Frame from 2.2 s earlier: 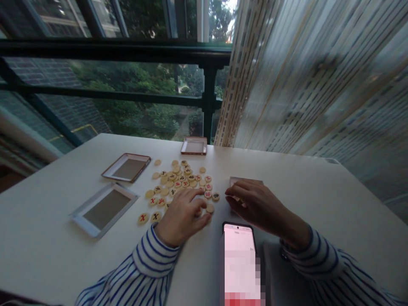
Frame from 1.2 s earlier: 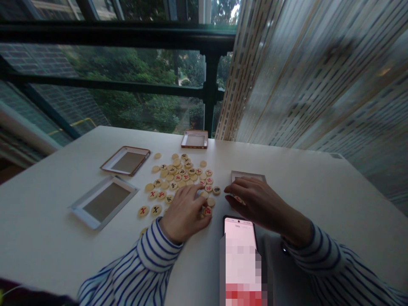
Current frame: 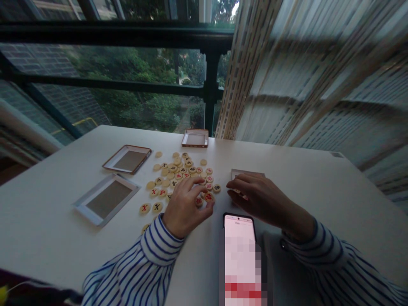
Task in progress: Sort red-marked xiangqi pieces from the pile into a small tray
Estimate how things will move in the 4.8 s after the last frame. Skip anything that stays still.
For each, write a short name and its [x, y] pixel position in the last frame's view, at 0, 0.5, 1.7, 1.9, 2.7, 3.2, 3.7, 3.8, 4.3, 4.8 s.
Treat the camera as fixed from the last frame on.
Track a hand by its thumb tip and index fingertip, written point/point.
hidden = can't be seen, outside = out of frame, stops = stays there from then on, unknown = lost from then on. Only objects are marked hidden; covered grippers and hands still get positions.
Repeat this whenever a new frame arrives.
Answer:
round wooden xiangqi piece with red character: [208, 196] [215, 187] [247, 164] [249, 164] [251, 165] [249, 163] [250, 158] [251, 158] [252, 159] [252, 161]
left hand: [209, 199]/[210, 193] [214, 191]/[217, 182] [248, 168]/[248, 160] [249, 169]/[249, 161] [252, 163]/[253, 162] [250, 159]/[250, 158] [252, 155]/[250, 153] [253, 155]/[250, 153] [251, 155]/[250, 156] [254, 156]/[252, 157]
right hand: [232, 193]/[230, 193] [247, 179]/[243, 177] [254, 164]/[252, 165] [253, 165]/[252, 164] [256, 164]/[250, 163] [256, 163]/[251, 159] [254, 163]/[251, 155] [255, 162]/[251, 155] stops

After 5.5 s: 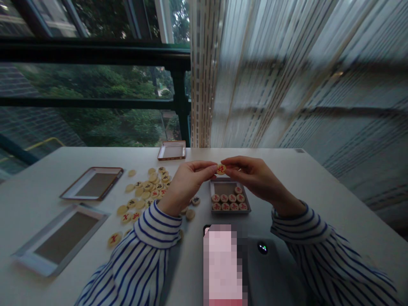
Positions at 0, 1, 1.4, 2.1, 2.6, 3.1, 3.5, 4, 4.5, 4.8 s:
round wooden xiangqi piece with red character: [221, 169] [221, 172] [223, 173] [229, 178] [231, 183] [231, 186] stops
left hand: [220, 166]/[221, 165] [220, 170]/[221, 169] [216, 174]/[217, 170] [212, 181]/[213, 177] [212, 182]/[213, 179] stops
right hand: [225, 171]/[220, 165] [223, 178]/[218, 169] [226, 179]/[222, 171] [229, 180]/[228, 178] [230, 184]/[229, 183] [232, 187]/[230, 188] stops

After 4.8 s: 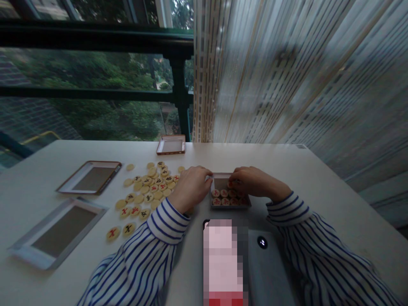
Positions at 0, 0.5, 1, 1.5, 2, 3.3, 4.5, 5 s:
left hand: [211, 178]/[212, 175] [211, 178]/[212, 175] [212, 178]/[212, 175] [212, 179]/[212, 176] [212, 178]/[212, 176] [212, 179]/[212, 176] [205, 165]/[207, 161] [194, 153]/[196, 151]
right hand: [234, 184]/[231, 185] [235, 185]/[231, 185] [235, 185]/[232, 185] [235, 185]/[231, 186] [234, 185]/[231, 185] [235, 185]/[232, 186] [239, 160]/[235, 157] [237, 161]/[231, 158]

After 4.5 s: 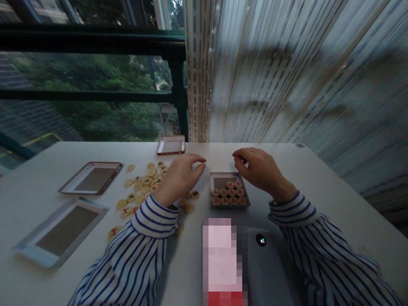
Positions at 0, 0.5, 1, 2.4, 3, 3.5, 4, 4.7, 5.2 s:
round wooden xiangqi piece with red character: hidden hidden hidden hidden hidden hidden hidden [181, 181] [192, 178]
left hand: [204, 164]/[206, 161] [193, 153]/[195, 151] [177, 144]/[179, 143] [176, 189]/[180, 183] [181, 189]/[179, 186] [181, 191]/[178, 188] [182, 192]/[178, 188] [184, 185]/[180, 184] [194, 181]/[192, 176]
right hand: [238, 159]/[233, 157] [235, 160]/[230, 157] [232, 162]/[226, 159] [210, 174]/[206, 171] [211, 178]/[206, 175] [212, 178]/[207, 175] [211, 178]/[207, 175] [212, 177]/[208, 174] [213, 175]/[209, 173]

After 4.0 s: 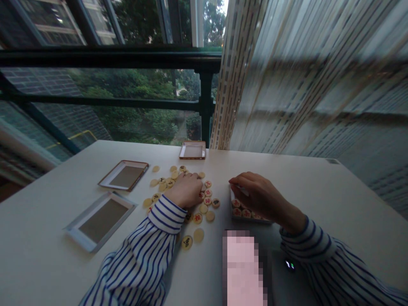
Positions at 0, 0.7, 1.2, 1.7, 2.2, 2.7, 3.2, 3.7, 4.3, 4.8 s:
round wooden xiangqi piece with red character: hidden [203, 187] [215, 186] [223, 186] [225, 187] [230, 183] [234, 177] [232, 177] [235, 179] [236, 180]
left hand: [203, 198]/[199, 194] [205, 192]/[201, 190] [217, 190]/[214, 184] [224, 190]/[223, 182] [227, 191]/[227, 183] [230, 189]/[230, 178] [232, 178]/[231, 174] [232, 175]/[233, 174] [234, 178]/[234, 175] [234, 179]/[236, 177]
right hand: [234, 188]/[230, 185] [236, 187]/[231, 184] [237, 185]/[233, 183] [233, 186]/[231, 187] [231, 188]/[230, 187] [234, 185]/[232, 182] [239, 180]/[234, 172] [236, 184]/[233, 175] [236, 186]/[234, 176] [237, 187]/[234, 178]

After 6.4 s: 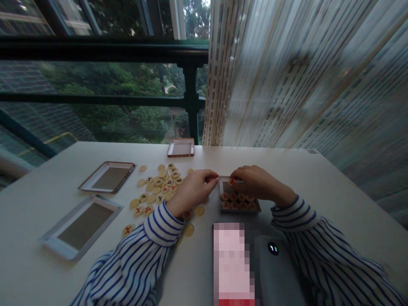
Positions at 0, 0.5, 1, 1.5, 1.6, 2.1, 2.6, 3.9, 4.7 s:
round wooden xiangqi piece with red character: [233, 180] [232, 185] [232, 186] stops

